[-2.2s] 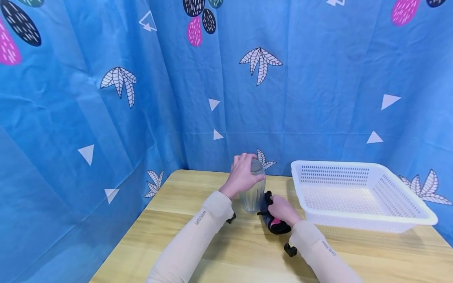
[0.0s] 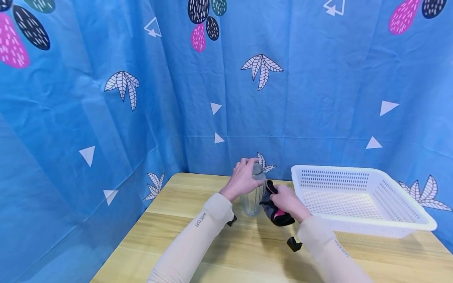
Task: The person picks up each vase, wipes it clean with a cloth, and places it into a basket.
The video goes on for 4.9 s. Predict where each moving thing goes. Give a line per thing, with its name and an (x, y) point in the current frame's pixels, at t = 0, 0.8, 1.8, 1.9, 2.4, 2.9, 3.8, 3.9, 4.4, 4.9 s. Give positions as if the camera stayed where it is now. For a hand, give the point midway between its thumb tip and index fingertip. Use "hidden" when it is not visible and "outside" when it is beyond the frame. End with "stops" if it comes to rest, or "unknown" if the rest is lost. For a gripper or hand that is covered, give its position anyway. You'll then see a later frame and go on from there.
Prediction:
black and pink cloth: (275, 205) (275, 201) (272, 182) (272, 179) (272, 206) (271, 212) (277, 212) stops
right hand: (268, 195) (272, 190) (267, 166) (268, 163) (269, 193) (268, 198) (315, 184) (326, 183) (379, 188) (397, 198)

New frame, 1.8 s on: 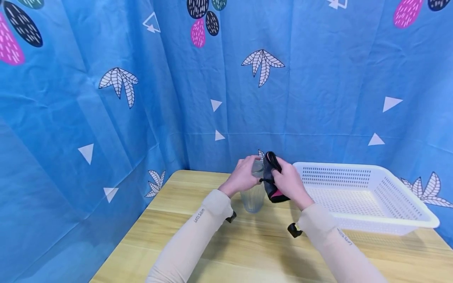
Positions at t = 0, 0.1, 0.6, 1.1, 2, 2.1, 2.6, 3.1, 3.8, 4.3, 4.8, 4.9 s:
clear ribbed glass vase: (253, 188) (254, 188) (255, 188) (255, 188) (253, 189) (253, 189) (253, 189) (253, 189) (254, 188) (256, 188) (267, 166) (273, 162)
black and pink cloth: (273, 180) (273, 177) (273, 204) (272, 210) (278, 210) stops
left hand: (258, 169) (259, 170) (260, 170) (260, 170) (260, 171) (260, 171) (260, 172) (259, 172) (252, 171) (253, 173) (267, 151) (276, 146)
right hand: (268, 164) (269, 160) (270, 191) (268, 195) (317, 182) (328, 181) (382, 186) (399, 196) stops

